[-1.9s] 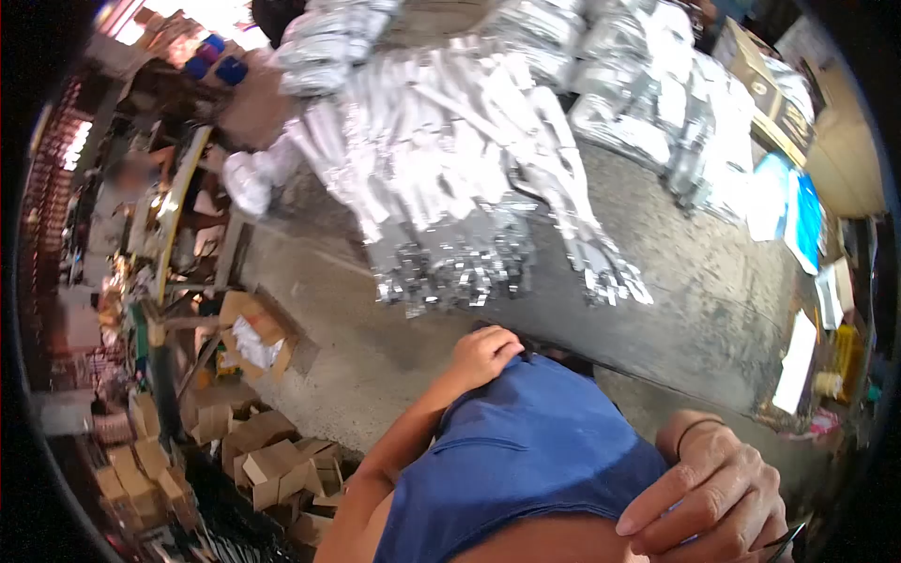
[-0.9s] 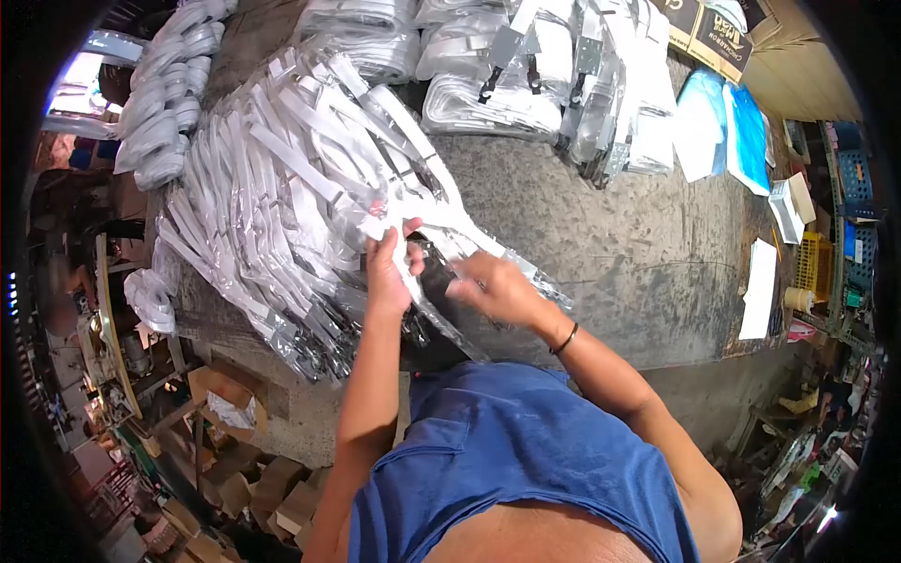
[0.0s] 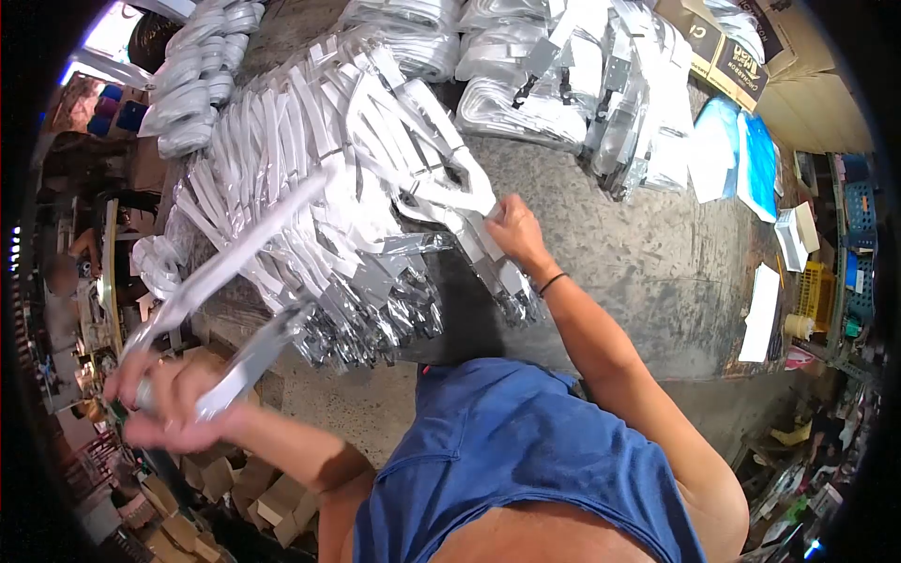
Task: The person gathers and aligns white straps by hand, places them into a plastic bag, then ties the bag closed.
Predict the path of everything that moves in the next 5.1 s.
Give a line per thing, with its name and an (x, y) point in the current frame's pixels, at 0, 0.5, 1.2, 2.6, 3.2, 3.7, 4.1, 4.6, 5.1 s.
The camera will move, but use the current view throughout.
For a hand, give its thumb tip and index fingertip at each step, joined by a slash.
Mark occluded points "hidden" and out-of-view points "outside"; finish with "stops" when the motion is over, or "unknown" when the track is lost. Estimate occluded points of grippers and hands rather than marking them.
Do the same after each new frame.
bundle of white straps in clear sleeves: (462, 200) (459, 197) (448, 187) (345, 32) (161, 484) (222, 535) (267, 489) (262, 509) (241, 511)
single white strap in clear sleeve: (176, 331) (230, 407) (291, 391) (305, 559) (330, 551) (264, 545) hidden hidden hidden
left hand: (144, 442)/(109, 385) (186, 453)/(181, 405) (263, 403)/(284, 364) (305, 562)/(285, 533) (335, 547)/(324, 536) (264, 562)/(238, 524) (269, 523)/(258, 498) (260, 551)/(235, 531) (241, 560)/(219, 536)
right hand: (489, 221)/(502, 205) (475, 226)/(495, 203) (476, 225)/(489, 210) outside (148, 562)/(125, 538) outside (274, 544)/(260, 522) (266, 558)/(258, 534) outside/(248, 541)

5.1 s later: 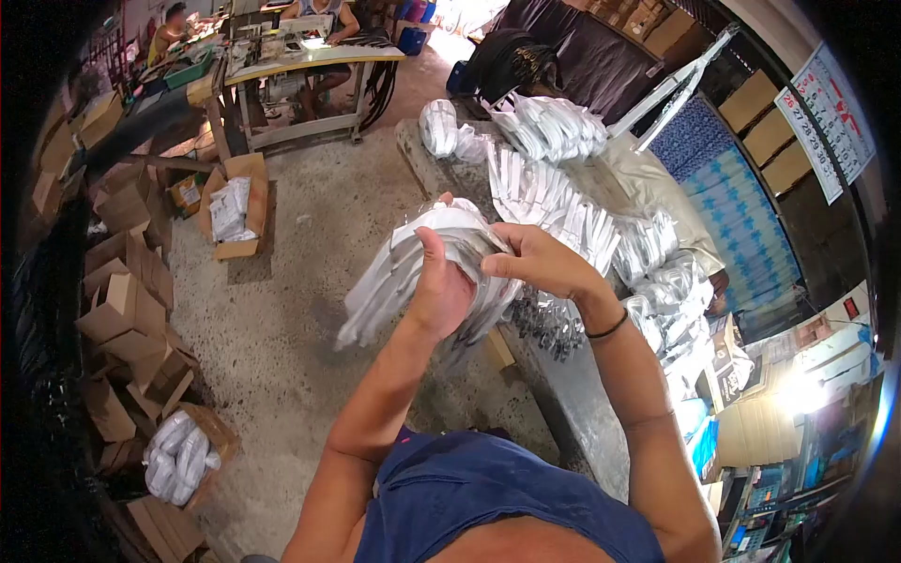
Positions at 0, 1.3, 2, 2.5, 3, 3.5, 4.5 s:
bundle of white straps in clear sleeves: (439, 239) (452, 226) (422, 265) (385, 194) (345, 128) (314, 132) (309, 162)
single white strap in clear sleeve: hidden hidden (519, 230) (519, 230) (527, 231) (558, 131) (313, 121)
left hand: (409, 226)/(456, 196) (393, 203)/(469, 190) (403, 293)/(414, 213) (344, 185)/(352, 139) (319, 138)/(329, 118) (311, 131)/(326, 125) (318, 138)/(330, 137)
right hand: (487, 255)/(475, 247) (484, 254)/(471, 247) (437, 314)/(442, 271) (521, 239)/(530, 234) (533, 243)/(543, 238) (582, 139)/(587, 136) (349, 130)/(349, 119)

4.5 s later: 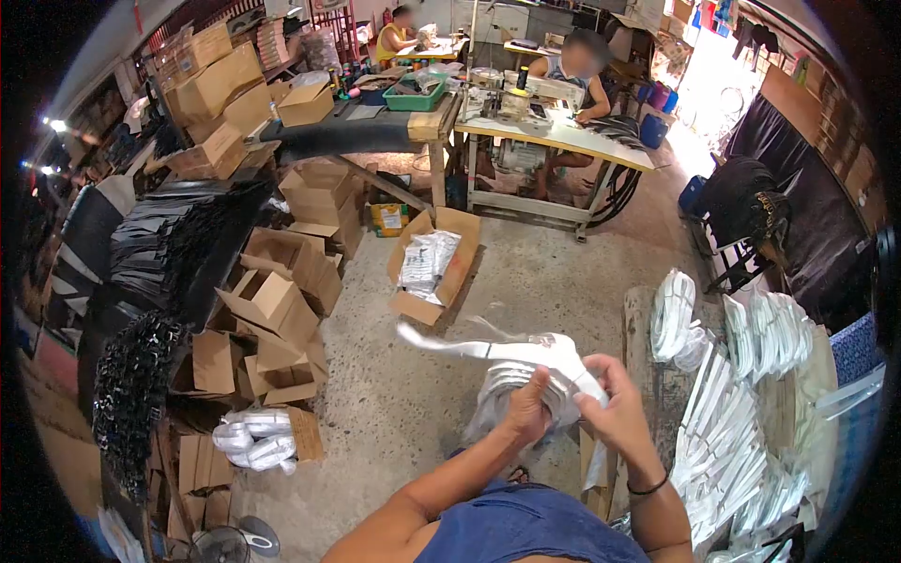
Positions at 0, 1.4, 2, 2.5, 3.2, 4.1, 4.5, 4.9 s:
bundle of white straps in clear sleeves: (518, 387) (508, 386) (605, 454) hidden hidden hidden outside outside
single white strap in clear sleeve: (542, 352) (512, 389) hidden hidden hidden hidden hidden hidden
left hand: (540, 370)/(556, 353) (556, 415)/(544, 364) (606, 467)/(610, 421) unknown
right hand: (579, 399)/(587, 367) (529, 445)/(580, 373) (581, 506)/(607, 457) unknown

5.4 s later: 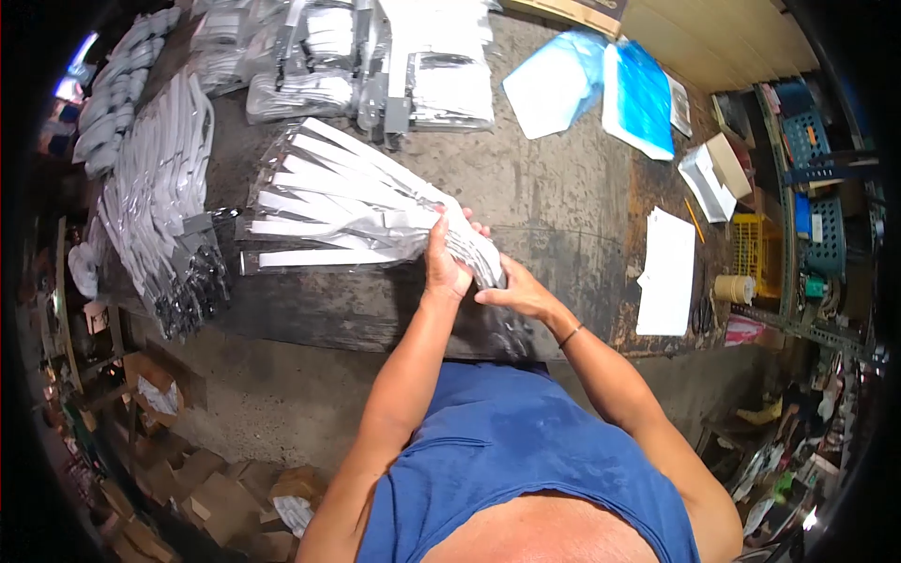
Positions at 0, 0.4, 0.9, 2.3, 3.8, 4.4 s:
bundle of white straps in clear sleeves: (429, 228) (429, 239) (447, 243) (379, 234) stops
clear plastic bag: hidden hidden hidden (559, 85) (682, 268) (299, 535)
left hand: (440, 216)/(451, 206) (443, 243)/(445, 223) (428, 276)/(454, 255) (554, 129)/(548, 116) (766, 192)/(738, 207) (330, 550)/(302, 522)
right hand: (481, 301)/(480, 257) (501, 301)/(508, 275) (527, 286)/(525, 257) (554, 113)/(552, 119) (765, 191)/(745, 188) outside/(241, 533)

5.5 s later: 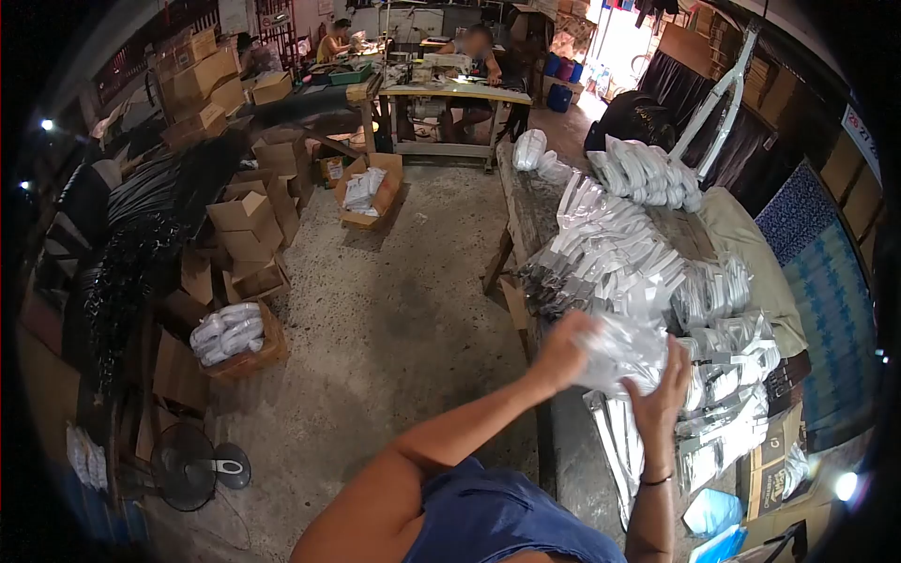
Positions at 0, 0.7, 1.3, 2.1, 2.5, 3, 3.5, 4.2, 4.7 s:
bundle of white straps in clear sleeves: (619, 443) (619, 443) (619, 443) (619, 443) (619, 443) (622, 505) (651, 489) (621, 497) (605, 512)
clear plastic bag: (622, 355) (581, 301) (669, 358) (739, 484) (749, 467) stops
left hand: (596, 332)/(594, 327) (477, 292)/(483, 277) (593, 456)/(610, 449) (559, 526)/(559, 519) (597, 538)/(588, 535) (623, 544)/(609, 542) (646, 514)/(642, 525) (616, 501)/(629, 518) (618, 517)/(633, 509)
right hand: (635, 379)/(668, 342) (654, 321)/(663, 292) (617, 463)/(625, 443) (716, 518)/(720, 517) (721, 519)/(741, 514) (618, 547)/(633, 540) (656, 525)/(660, 521) (612, 529)/(621, 525) (587, 547)/(600, 538)

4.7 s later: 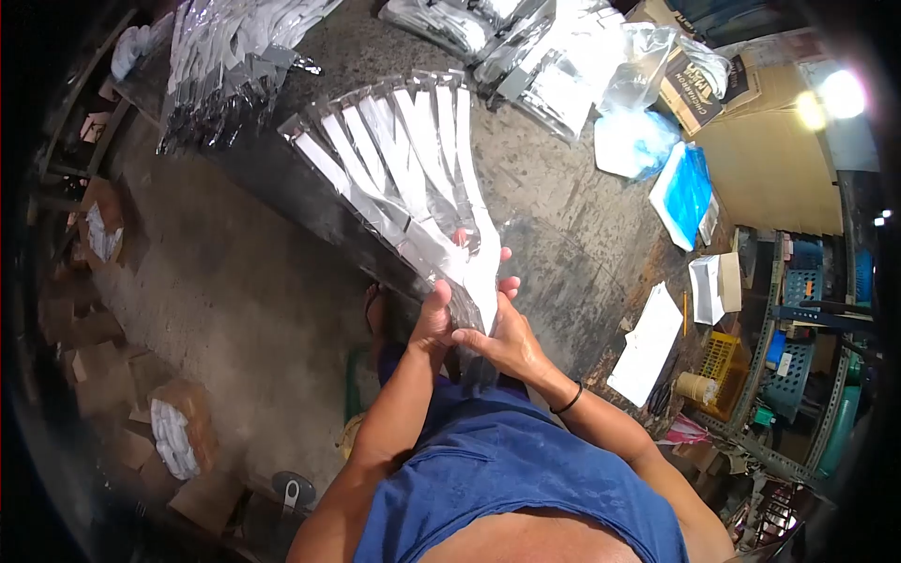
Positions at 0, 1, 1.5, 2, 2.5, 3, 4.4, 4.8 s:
bundle of white straps in clear sleeves: (458, 253) (315, 92) (342, 57) (275, 230) (288, 181) (481, 53) (632, 59) (684, 76)
right hand: (458, 334)/(479, 296) (552, 239)/(656, 39) (543, 235)/outside (561, 435)/(827, 439) (651, 432)/(708, 346) (762, 301)/(808, 217) (741, 122)/(748, 0) unknown

